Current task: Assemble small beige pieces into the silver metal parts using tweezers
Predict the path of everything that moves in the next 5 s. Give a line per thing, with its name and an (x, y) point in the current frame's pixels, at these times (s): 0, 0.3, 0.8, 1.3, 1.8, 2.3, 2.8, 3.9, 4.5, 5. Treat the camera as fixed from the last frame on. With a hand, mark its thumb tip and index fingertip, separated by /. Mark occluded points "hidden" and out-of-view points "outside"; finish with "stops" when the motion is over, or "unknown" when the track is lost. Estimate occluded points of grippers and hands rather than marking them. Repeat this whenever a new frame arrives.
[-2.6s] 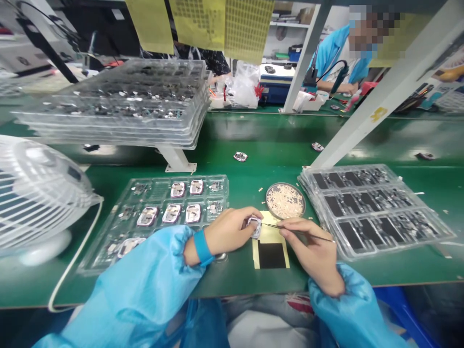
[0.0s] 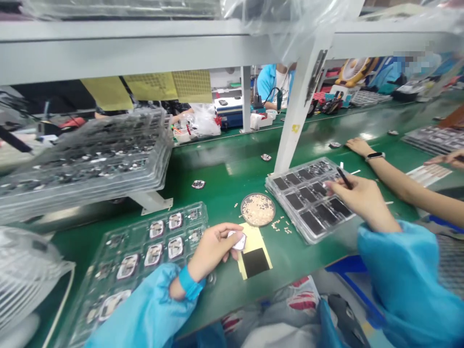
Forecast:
black tweezers: (344, 179) (275, 231) (264, 226) (264, 224) (260, 224) (260, 225) (259, 225) (260, 225) (254, 232) (269, 207)
silver and purple metal casing: (236, 240) (236, 236) (238, 233) (241, 234) (240, 233) (240, 232) (240, 233) (240, 236) (232, 237) (218, 179)
small black screen module: hidden (252, 238) (244, 233) (244, 235) (243, 233) hidden hidden hidden hidden hidden
left hand: (246, 233)/(243, 233) (241, 227)/(242, 230) (243, 239)/(245, 222) (244, 241)/(246, 223) (246, 241)/(246, 223) (243, 237)/(247, 228) (245, 237)/(246, 230) (242, 238)/(248, 227) (238, 237)/(245, 226) (217, 183)/(218, 179)
right hand: (325, 185)/(330, 193) (258, 240)/(259, 243) (247, 234)/(254, 247) (248, 234)/(259, 248) (244, 234)/(247, 226) (242, 232)/(247, 233) (242, 233)/(247, 233) (243, 233)/(247, 229) (245, 236)/(240, 234) (267, 207)/(263, 208)

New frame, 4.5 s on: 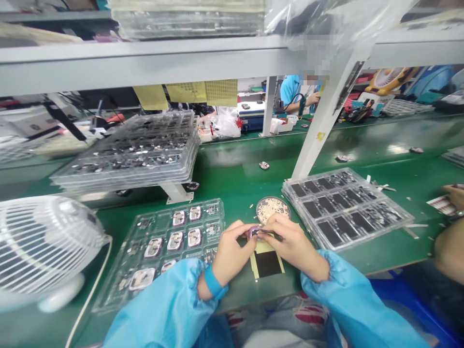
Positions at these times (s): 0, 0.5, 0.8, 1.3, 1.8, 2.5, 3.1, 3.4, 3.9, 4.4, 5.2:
black tweezers: (271, 233) (287, 211) (299, 210) (278, 234) (274, 236) (280, 237) (282, 240) (283, 239) (295, 241) (342, 172) (287, 243)
silver and purple metal casing: (254, 233) (240, 178) (232, 179) (207, 182) stops
silver and purple metal casing: (264, 165) (264, 165) (264, 162) (255, 207) (244, 235) (248, 236) (248, 236) (249, 234) (255, 230) (265, 235) (252, 235)
left hand: (255, 235)/(263, 226) (237, 182)/(238, 179) (263, 169)/(256, 163) (263, 216)/(258, 206) (251, 239)/(254, 234) (254, 237)/(255, 235) (253, 240)/(256, 234) (255, 235)/(258, 232) (257, 230)/(258, 227) (261, 232)/(258, 233) (255, 229)/(258, 229)
right hand: (263, 235)/(258, 233) (285, 211)/(281, 211) (293, 210)/(286, 219) (271, 236)/(271, 235) (267, 239)/(268, 239) (272, 241)/(270, 237) (272, 242)/(269, 238) (272, 243)/(270, 238) (288, 247)/(288, 251) (337, 179)/(336, 175) (273, 243)/(265, 234)

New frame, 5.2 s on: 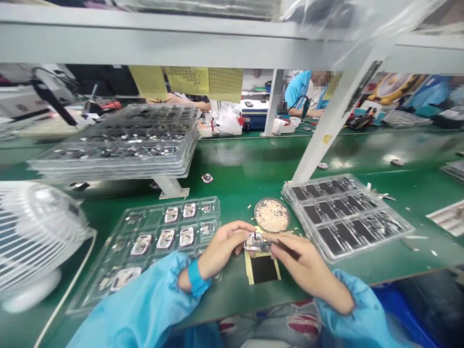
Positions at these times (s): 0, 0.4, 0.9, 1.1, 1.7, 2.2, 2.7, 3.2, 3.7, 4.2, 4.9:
black tweezers: (287, 249) (278, 236) (278, 238) (277, 237) (278, 236) (277, 234) (278, 234) (273, 236) (279, 238) (276, 243) (283, 215)
silver and purple metal casing: (253, 241) (255, 237) (258, 235) (258, 233) (259, 235) (261, 234) (264, 232) (266, 234) (267, 238) (261, 238) (227, 177)
small black screen module: (265, 245) (258, 240) (258, 237) (257, 236) (258, 237) (257, 237) (259, 235) hidden hidden hidden hidden
left hand: (254, 232)/(256, 232) (252, 246)/(259, 230) (257, 248)/(259, 226) (256, 247)/(259, 225) (257, 245)/(259, 228) (258, 243)/(260, 228) (263, 243)/(260, 227) (262, 244)/(261, 232) (261, 245)/(267, 237) (255, 242)/(263, 236) (230, 179)/(230, 174)
right hand: (272, 249)/(264, 238) (262, 239)/(276, 236) (263, 238)/(277, 240) (263, 238)/(276, 240) (262, 237)/(276, 239) (262, 236)/(273, 238) (260, 239)/(262, 228) (257, 241)/(260, 233) (260, 240)/(267, 245) (268, 243)/(263, 240) (279, 215)/(277, 214)

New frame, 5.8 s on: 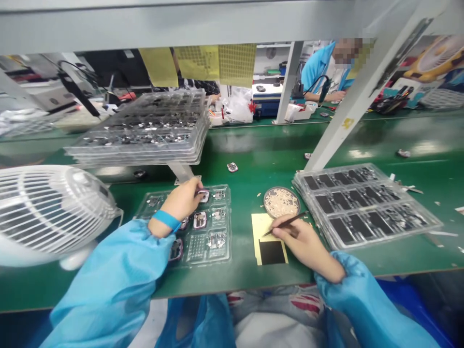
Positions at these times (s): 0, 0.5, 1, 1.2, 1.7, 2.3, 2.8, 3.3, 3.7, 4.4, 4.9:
black tweezers: (285, 224) (279, 225) (297, 227) (289, 229) (287, 231) (288, 227) (398, 177) (379, 162) (333, 195) (275, 223) (275, 221)
silver and purple metal casing: (202, 195) (252, 229) (251, 225) (251, 224) (252, 224) (252, 224) (254, 224) (254, 226) (257, 226) stops
small black screen module: hidden hidden hidden hidden hidden hidden hidden hidden (320, 196) (261, 224) (261, 225)
left hand: (202, 193)/(204, 187) (253, 226)/(258, 225) (257, 224)/(256, 220) (256, 224)/(256, 219) (256, 224)/(257, 219) (256, 226)/(258, 219) (262, 222)/(256, 218) (265, 223)/(260, 223) (257, 215)/(261, 216) (261, 235)/(263, 215) (260, 231)/(262, 215)
right hand: (274, 229)/(273, 228) (269, 231)/(267, 230) (280, 229)/(281, 225) (274, 230)/(272, 226) (273, 232)/(271, 227) (274, 231)/(276, 231) (379, 178)/(370, 183) (367, 172)/(379, 171) (322, 198)/(324, 194) (266, 226)/(276, 225) (266, 224)/(274, 223)

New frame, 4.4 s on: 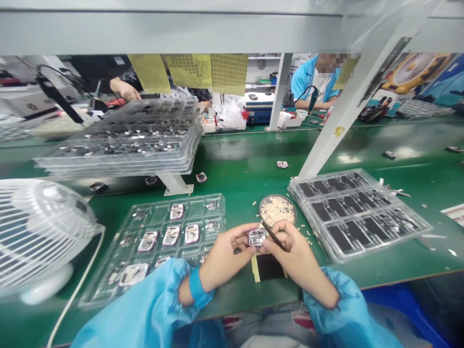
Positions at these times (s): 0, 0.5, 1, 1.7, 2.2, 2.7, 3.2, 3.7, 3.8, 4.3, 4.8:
black tweezers: (273, 236) (273, 233) (272, 232) (273, 230) (279, 238) (280, 229) (269, 239) (285, 217) (291, 209) (301, 220) (280, 237)
silver and purple metal casing: (257, 238) (257, 239) (255, 239) (257, 238) (258, 241) (255, 238) (248, 239) (248, 230) (238, 206) (221, 167) (221, 167)
silver and purple metal casing: (282, 164) (282, 164) (282, 164) (282, 164) (282, 164) (282, 164) (282, 164) (282, 164) (282, 164) (265, 165) (253, 240)
left hand: (259, 249)/(260, 227) (258, 245)/(259, 227) (258, 245)/(260, 227) (259, 243)/(263, 230) (259, 246)/(265, 239) (256, 242)/(260, 233) (252, 242)/(259, 232) (247, 227)/(252, 217) (240, 203)/(243, 196) (271, 169)/(265, 164) (255, 232)/(259, 230)
right hand: (264, 240)/(274, 237) (264, 238)/(273, 236) (263, 237)/(271, 236) (254, 241)/(258, 236) (259, 243)/(264, 247) (269, 229)/(267, 232) (263, 242)/(256, 237) (281, 221)/(276, 219) (289, 213)/(283, 210) (295, 220)/(292, 229) (268, 246)/(267, 246)

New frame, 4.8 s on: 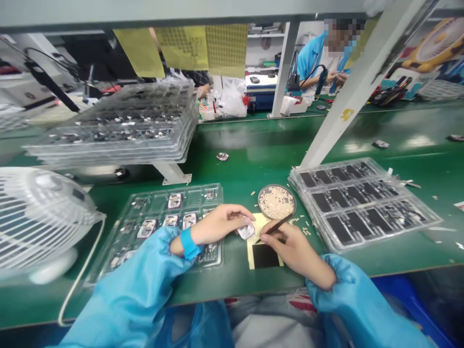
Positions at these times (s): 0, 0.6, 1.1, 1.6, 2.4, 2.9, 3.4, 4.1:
black tweezers: (276, 227) (280, 226) (278, 232) (281, 234) (409, 210) (378, 157) (290, 224) (284, 241)
silver and purple metal casing: (246, 230) (235, 234) (233, 235) (233, 234) (250, 235) (291, 247) (268, 253) (259, 238)
small black screen module: hidden hidden hidden hidden hidden hidden (275, 226) (264, 237)
left hand: (250, 222)/(255, 220) (244, 231)/(256, 226) (245, 232)/(257, 225) (243, 234)/(256, 225) (249, 229)/(255, 222) (265, 228)/(261, 228) (267, 232)/(264, 238) (258, 228)/(266, 223)
right hand: (263, 236)/(263, 235) (265, 232)/(266, 229) (261, 234)/(260, 231) (264, 237)/(265, 233) (381, 203)/(362, 217) (370, 168)/(376, 167) (276, 229)/(274, 226) (270, 238)/(274, 248)

